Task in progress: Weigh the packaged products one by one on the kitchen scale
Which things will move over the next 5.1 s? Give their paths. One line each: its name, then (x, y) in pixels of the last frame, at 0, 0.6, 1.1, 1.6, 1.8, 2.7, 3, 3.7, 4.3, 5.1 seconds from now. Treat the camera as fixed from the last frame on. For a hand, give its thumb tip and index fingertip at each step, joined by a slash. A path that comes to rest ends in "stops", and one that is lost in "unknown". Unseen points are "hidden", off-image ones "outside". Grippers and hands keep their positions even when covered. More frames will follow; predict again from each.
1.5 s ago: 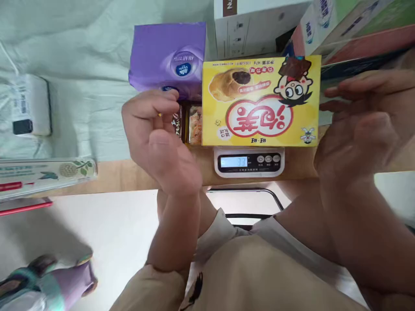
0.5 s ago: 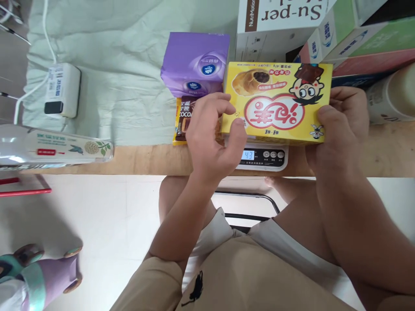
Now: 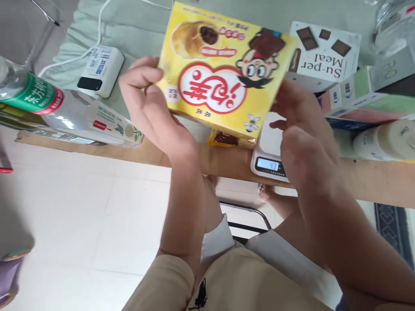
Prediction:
yellow puff snack box: (224, 71) (172, 84) (177, 78) (187, 77) (188, 75) (185, 73) stops
Dove cream jar: (388, 141) (388, 141) (388, 141) (388, 141) (388, 141) (388, 141) (391, 131) (384, 121) (315, 114) (311, 115)
left hand: (147, 91)/(167, 83) (158, 92)/(150, 86) (176, 97)/(167, 87) (184, 91)/(175, 88) (186, 90)/(176, 89) (391, 153)/(390, 155) (390, 137)/(378, 126) (410, 141)/(396, 124) (321, 121)/(297, 111) (290, 127)/(270, 148)
right hand: (277, 131)/(268, 79) (187, 100)/(192, 89) (213, 112)/(207, 92) (267, 93)/(272, 75) (257, 98)/(262, 78) outside (402, 157)/outside (398, 173)/outside (333, 146)/(352, 112) (348, 147)/(349, 130)

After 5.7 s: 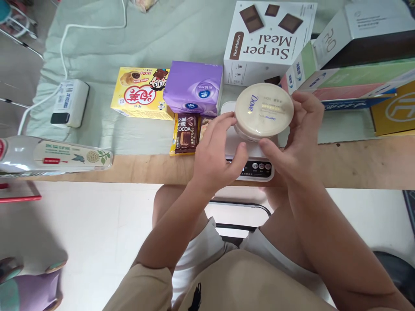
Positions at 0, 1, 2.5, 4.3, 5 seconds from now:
Dove cream jar: (263, 112) (144, 122) (149, 127) stops
left hand: (242, 144)/(240, 120) (95, 122)/(102, 124) (348, 186)/(355, 199) (207, 131)/(216, 109) (206, 128)/(216, 136)
right hand: (254, 148)/(288, 98) (148, 156)/(100, 95) unknown

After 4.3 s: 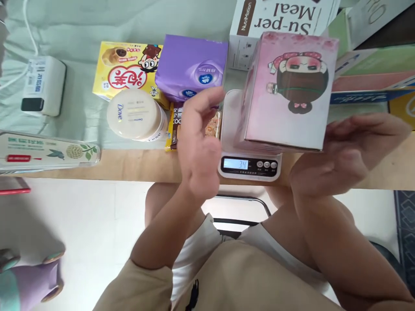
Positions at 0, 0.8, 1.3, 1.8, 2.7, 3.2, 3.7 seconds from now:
pink cartoon girl box: (289, 91) (289, 91) (283, 94) hidden (63, 19) (96, 29) (96, 29)
left hand: (213, 127)/(223, 98) (208, 121)/(220, 132) (283, 178)/(279, 91) unknown
right hand: (343, 158)/(337, 126) (353, 143)/(330, 129) (326, 156)/(291, 122) unknown

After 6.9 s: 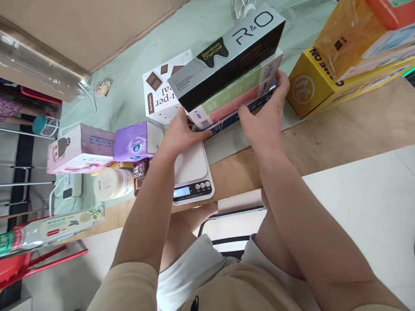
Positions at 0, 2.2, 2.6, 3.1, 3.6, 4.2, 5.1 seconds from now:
black and silver R&O box: (227, 59) (280, 155) (250, 181) stops
pink toothpaste box: (237, 105) (237, 105) (237, 105) (234, 89) (286, 149) (280, 156) (280, 156)
blue toothpaste box: (237, 117) (237, 117) (237, 117) (237, 117) (237, 117) (254, 94) (188, 159)
left hand: (211, 134)/(201, 110) (256, 180)/(238, 164) (217, 130)/(197, 102) (220, 127)/(198, 103) (260, 166)/(246, 138) (228, 124)/(227, 108) (174, 186)/(165, 170)
right hand: (244, 110)/(272, 69) (324, 131)/(320, 144) (269, 120)/(268, 112) (273, 106)/(279, 91) (337, 133)/(345, 116) (258, 121)/(262, 107) (188, 163)/(182, 141)

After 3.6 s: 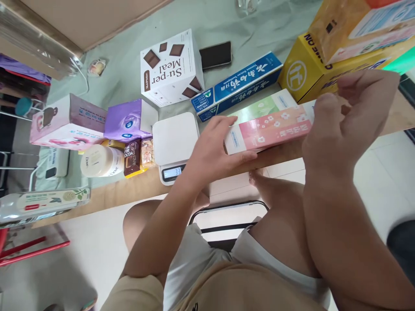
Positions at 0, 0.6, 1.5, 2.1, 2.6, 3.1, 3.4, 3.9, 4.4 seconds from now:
pink toothpaste box: (276, 128) (270, 135) stops
blue toothpaste box: (237, 86) (249, 77) (172, 138) (155, 142) (155, 142) (158, 140) (108, 181) (118, 197) (134, 189)
left hand: (250, 142)/(238, 115) (222, 108)/(223, 91) (164, 164)/(156, 146) (81, 159)/(84, 156) (94, 156)/(98, 157) (148, 170)/(143, 148) (74, 217)/(75, 191) (80, 217)/(85, 195) (88, 200)/(84, 187)
right hand: (321, 103)/(330, 87) (249, 88)/(254, 79) (178, 137)/(174, 114) (169, 143)/(160, 123) (173, 140)/(164, 123) unknown

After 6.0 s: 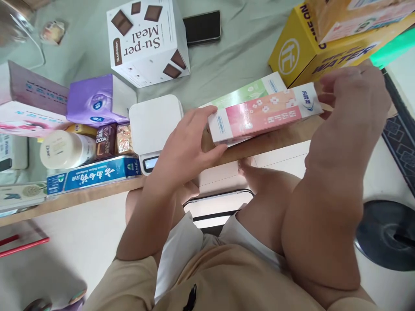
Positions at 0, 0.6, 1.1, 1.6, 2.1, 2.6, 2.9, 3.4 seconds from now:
green toothpaste box: (245, 95) (245, 95) (244, 97) (135, 101) (145, 122) (119, 129) (119, 129) (124, 127)
left hand: (219, 146)/(219, 113) (195, 135)/(208, 105) (199, 123)/(205, 99) (113, 138)/(102, 114) (132, 156)/(115, 133) (99, 138)/(94, 129) (98, 140)/(94, 131) (122, 150)/(118, 129)
right hand: (337, 83)/(314, 91) (330, 86)/(310, 88) (309, 93)/(308, 85) (170, 90)/(177, 80) (105, 118)/(117, 99) (115, 122)/(122, 111) (124, 119)/(122, 112) (122, 119)/(127, 109)

